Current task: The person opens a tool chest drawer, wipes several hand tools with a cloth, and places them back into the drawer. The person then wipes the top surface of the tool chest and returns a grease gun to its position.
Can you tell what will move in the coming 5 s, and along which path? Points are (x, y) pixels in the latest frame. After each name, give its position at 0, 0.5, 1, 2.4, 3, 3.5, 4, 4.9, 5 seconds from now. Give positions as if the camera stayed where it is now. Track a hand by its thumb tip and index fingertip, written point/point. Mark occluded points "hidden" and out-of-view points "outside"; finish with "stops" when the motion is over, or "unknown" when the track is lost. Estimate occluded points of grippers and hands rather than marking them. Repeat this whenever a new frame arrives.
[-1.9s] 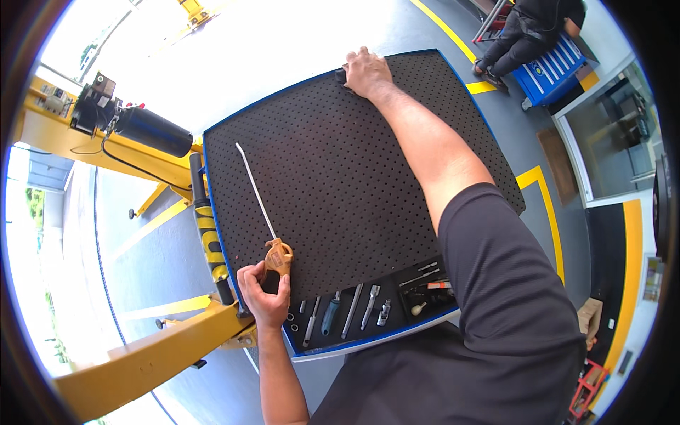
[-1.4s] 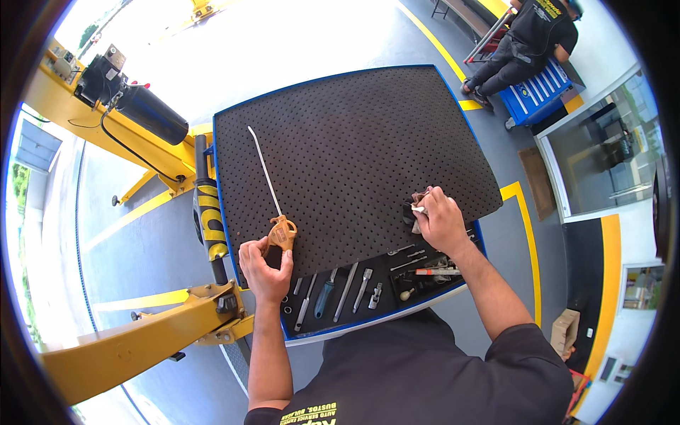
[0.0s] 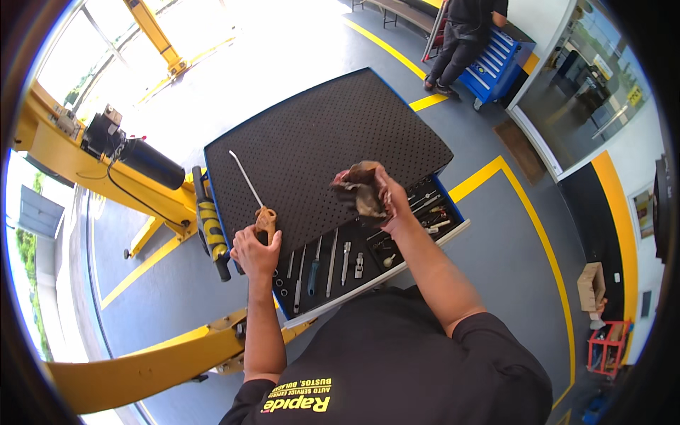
orange air blow gun with long metal nozzle: (266, 219) (343, 185) (355, 179) (357, 181) (358, 184) (363, 192) (363, 190) stops
dirty pink cloth: (362, 191) (403, 164) (315, 193) (253, 198) (253, 198) (215, 151) (237, 196) (264, 210) (263, 211)
left hand: (275, 234)/(255, 227) (350, 203)/(335, 184) (283, 225)/(273, 215) (271, 210)/(256, 194) (252, 195)/(242, 195) (218, 148)/(211, 147) (245, 200)/(238, 198) (273, 215)/(266, 210) (271, 213)/(264, 209)
right hand: (376, 168)/(359, 173) (395, 149)/(379, 146) (319, 171)/(308, 167) (344, 199)/(337, 189) (344, 204)/(341, 195) (348, 214)/(344, 204) (349, 213)/(344, 203) stops

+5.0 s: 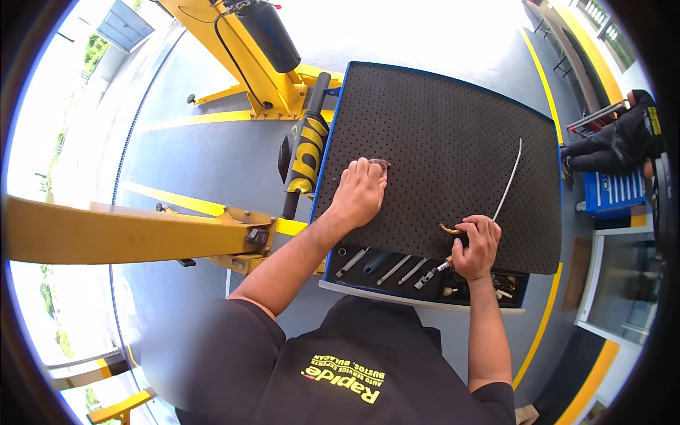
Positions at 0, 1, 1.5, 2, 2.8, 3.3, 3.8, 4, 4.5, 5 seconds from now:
dirty pink cloth: (378, 167) (368, 198) (354, 129) (357, 208) (391, 110) (400, 180) (416, 99) (428, 167) (435, 145) (446, 155)
left hand: (385, 176)/(381, 167) (371, 213)/(370, 202) (357, 112)/(351, 106) (362, 222)/(360, 215) (403, 102)/(395, 97) (404, 165)/(399, 160) (423, 82)/(411, 76) (429, 168)/(425, 161) (443, 118)/(437, 114) (447, 152)/(441, 142)

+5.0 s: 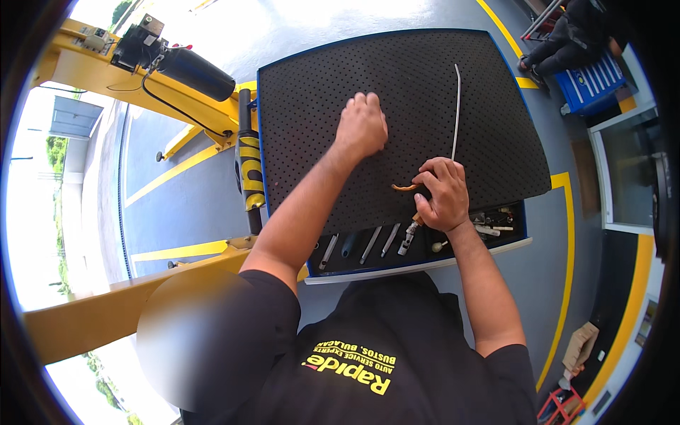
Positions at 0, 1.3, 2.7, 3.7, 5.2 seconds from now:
orange air blow gun with long metal nozzle: (447, 171) (482, 161) (500, 162) (495, 136) (349, 157)
dirty pink cloth: (380, 119) (400, 199) (425, 160) (449, 197) (441, 81)
left hand: (380, 115)/(371, 108) (414, 212)/(412, 206) (423, 140)/(422, 132) (450, 176)/(447, 172) (438, 56)/(432, 53)
right hand: (420, 196)/(421, 183) (460, 186)/(459, 178) (481, 188)/(477, 169) (478, 160)/(482, 148) (493, 138)/(500, 109)

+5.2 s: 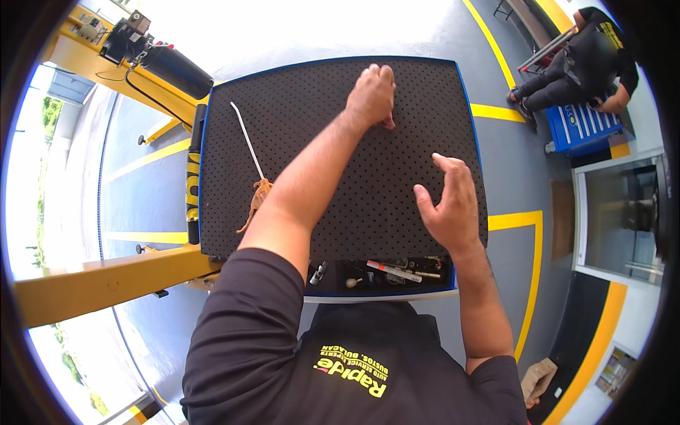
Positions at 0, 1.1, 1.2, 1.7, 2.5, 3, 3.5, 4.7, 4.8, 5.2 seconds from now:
dirty pink cloth: (389, 113) (411, 81) (413, 82) (441, 201) (468, 222) (464, 145) (454, 113) (402, 315) (388, 332) (377, 340)
left hand: (390, 84)/(384, 81) (410, 54)/(404, 51) (415, 63)/(409, 60) (456, 168)/(452, 164) (483, 196)/(478, 191) (477, 135)/(468, 127) (466, 89)/(458, 83) (396, 279)/(403, 281) (385, 300)/(387, 297) (313, 332)/(322, 318)
right hand: (416, 188)/(430, 157) (444, 206)/(441, 181) (445, 204)/(442, 179) (466, 215)/(480, 192) (474, 238)/(500, 222) (469, 296)/(491, 286) (463, 311)/(484, 302) (467, 325)/(480, 302) (423, 343)/(439, 321) (390, 341)/(398, 332)

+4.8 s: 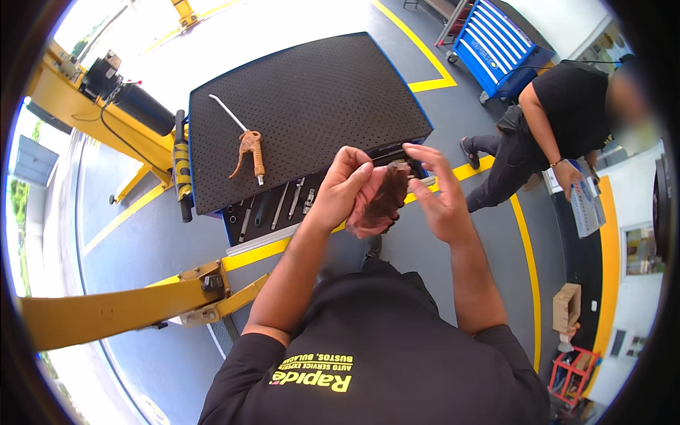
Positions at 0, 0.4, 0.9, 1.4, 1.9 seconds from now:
dirty pink cloth: (380, 199) (384, 259) (438, 219) (351, 143) (466, 151)
left hand: (362, 163)/(364, 161) (318, 264)/(322, 251) (290, 323)/(291, 327) (307, 318)/(311, 320) (272, 261)/(277, 261)
right hand: (413, 183)/(411, 152) (397, 253)/(400, 242) (443, 226)/(455, 210) (360, 152)/(351, 146) (471, 156)/(471, 144)

